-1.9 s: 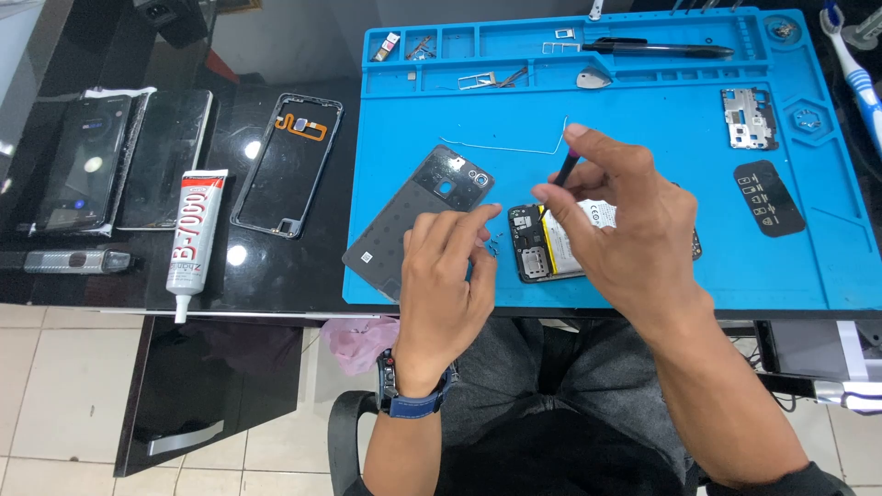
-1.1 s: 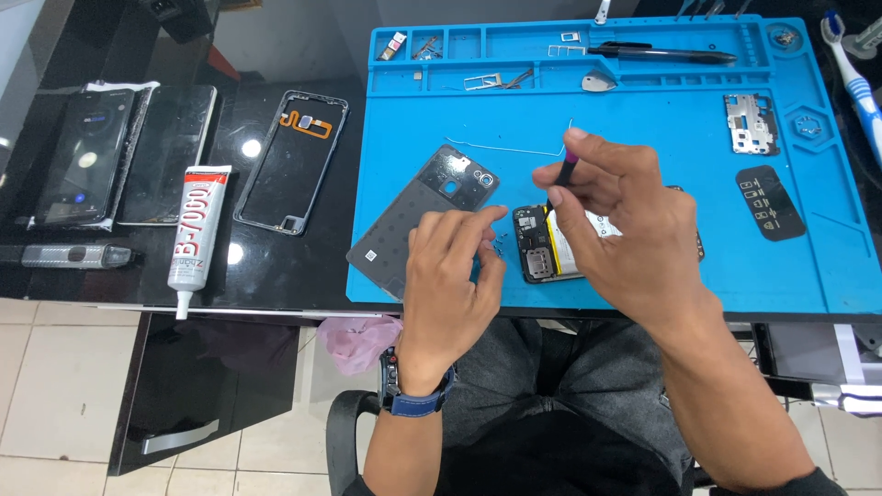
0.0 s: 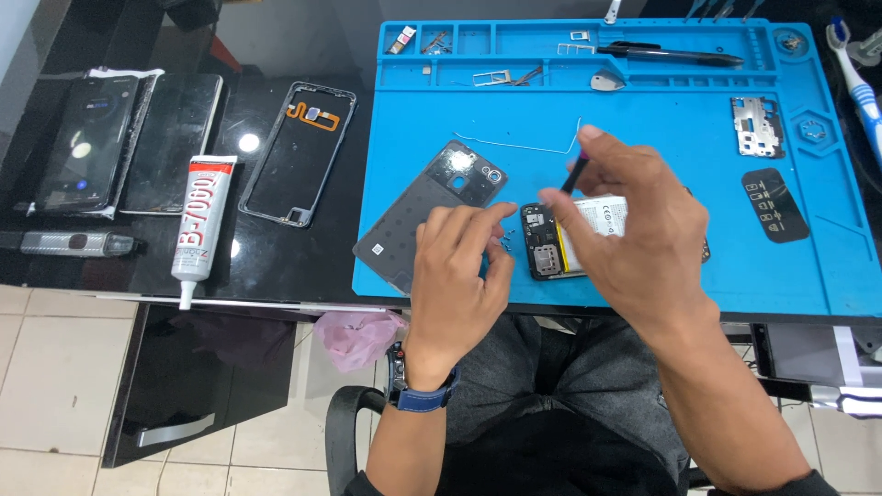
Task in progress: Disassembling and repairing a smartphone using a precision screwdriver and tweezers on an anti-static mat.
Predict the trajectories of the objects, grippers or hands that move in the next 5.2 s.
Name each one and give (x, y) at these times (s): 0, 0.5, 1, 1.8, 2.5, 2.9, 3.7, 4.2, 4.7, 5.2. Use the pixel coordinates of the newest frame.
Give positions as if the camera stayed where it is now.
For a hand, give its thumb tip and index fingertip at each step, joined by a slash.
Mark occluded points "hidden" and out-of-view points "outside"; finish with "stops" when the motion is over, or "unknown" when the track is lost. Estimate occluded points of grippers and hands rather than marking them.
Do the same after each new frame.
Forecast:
black precision screwdriver with magenta cap: (573, 176) (578, 176) (577, 176) (578, 176) (580, 178) (581, 176) (595, 179) (595, 178) (584, 174) (586, 174)
left hand: (489, 246)/(516, 210) (491, 247)/(518, 211) (493, 246)/(519, 211) (494, 243)/(520, 212) (503, 238)/(521, 210) (502, 239)/(521, 212) (522, 247)/(522, 212) (517, 244)/(521, 213) stops
right hand: (545, 199)/(592, 137) (567, 186)/(593, 138) (556, 191)/(599, 141) (558, 199)/(593, 134) (558, 201)/(599, 141) (574, 199)/(605, 132) (581, 201)/(632, 140) (581, 199)/(629, 138) (559, 200)/(609, 137) (572, 197)/(617, 135)

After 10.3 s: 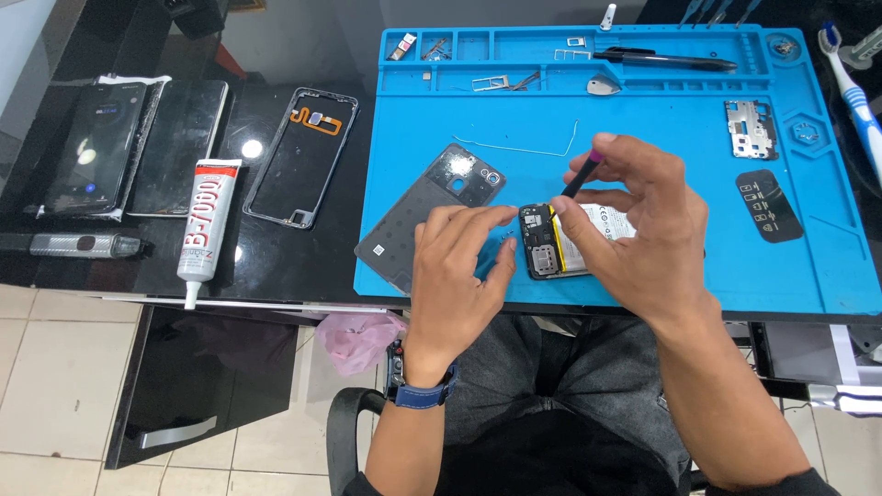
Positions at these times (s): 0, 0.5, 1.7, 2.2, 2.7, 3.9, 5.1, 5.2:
black precision screwdriver with magenta cap: (577, 180) (577, 178) (579, 175) (582, 176) (580, 177) (553, 179) stops
right hand: (557, 204)/(605, 143) (578, 192)/(609, 137) (570, 192)/(610, 135) (570, 193)/(614, 136) (567, 197)/(610, 138) (534, 194)/(573, 149) (545, 190)/(564, 149) (533, 200)/(563, 148)

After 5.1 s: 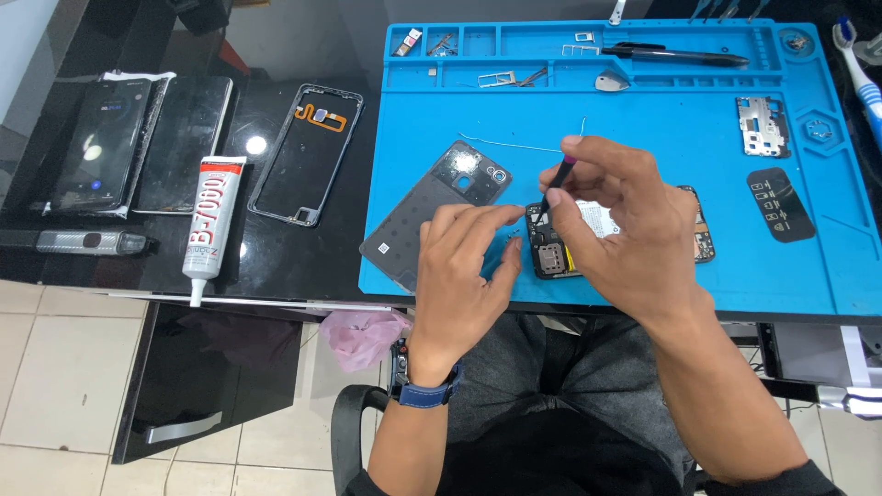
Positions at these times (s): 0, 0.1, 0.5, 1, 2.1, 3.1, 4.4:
black precision screwdriver with magenta cap: (557, 180) (557, 180) (556, 180) (562, 180) (567, 175) (578, 168) (566, 163)
right hand: (553, 188)/(573, 146) (540, 198)/(572, 146) (543, 195)/(573, 146) (541, 199)/(581, 149) (544, 201)/(590, 135) (561, 190)/(608, 134) (558, 177)/(587, 120)

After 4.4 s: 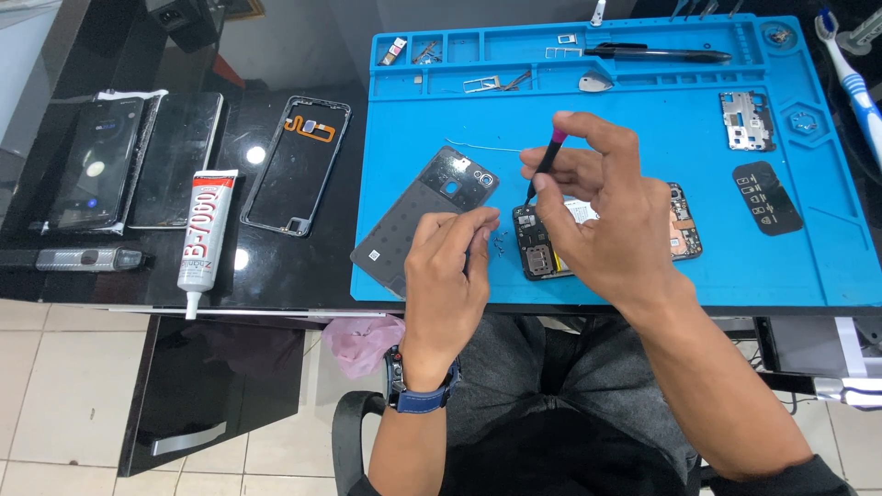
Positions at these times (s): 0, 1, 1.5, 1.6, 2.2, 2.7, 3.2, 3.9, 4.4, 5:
left hand: (488, 233)/(496, 213) (486, 232)/(500, 214) (485, 231)/(499, 213) (485, 232)/(499, 214) (489, 234)/(498, 213) (491, 236)/(498, 213) (505, 239)/(502, 215) (492, 236)/(503, 215) stops
right hand: (538, 180)/(561, 124) (519, 187)/(556, 130) (533, 182)/(560, 126) (514, 190)/(551, 130) (523, 191)/(558, 135) (536, 188)/(571, 129) (537, 198)/(582, 132) (544, 182)/(583, 124) (534, 188)/(569, 131) (533, 183)/(559, 130)

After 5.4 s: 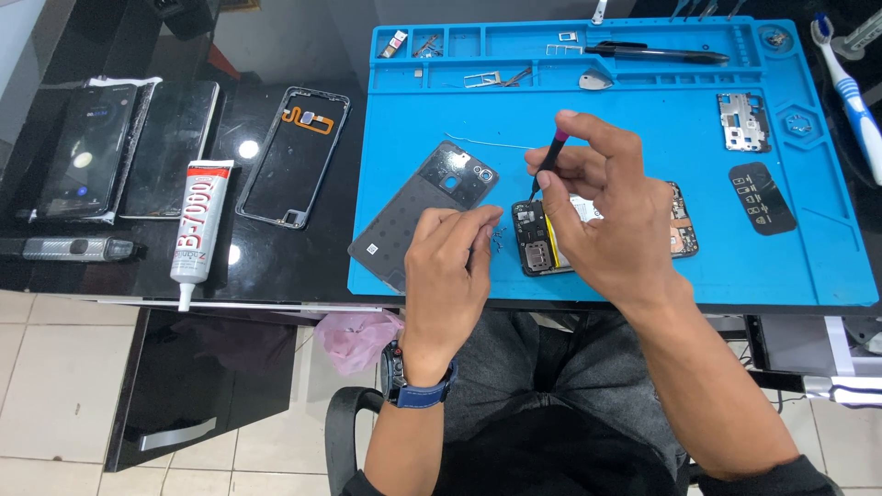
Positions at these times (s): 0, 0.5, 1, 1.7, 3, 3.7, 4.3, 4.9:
black precision screwdriver with magenta cap: (547, 164) (550, 164) (547, 162) (551, 162) (551, 163) (564, 161) (584, 163) (579, 172)
left hand: (489, 229)/(500, 211) (491, 229)/(500, 211) (490, 229)/(501, 210) (490, 228)/(501, 211) (492, 229)/(500, 211) (495, 232)/(504, 212) stops
right hand: (541, 176)/(568, 121) (528, 182)/(570, 122) (543, 175)/(570, 117) (545, 178)/(577, 119) (531, 180)/(579, 117) (553, 181)/(597, 114) (570, 182)/(621, 120) (566, 187)/(605, 129)

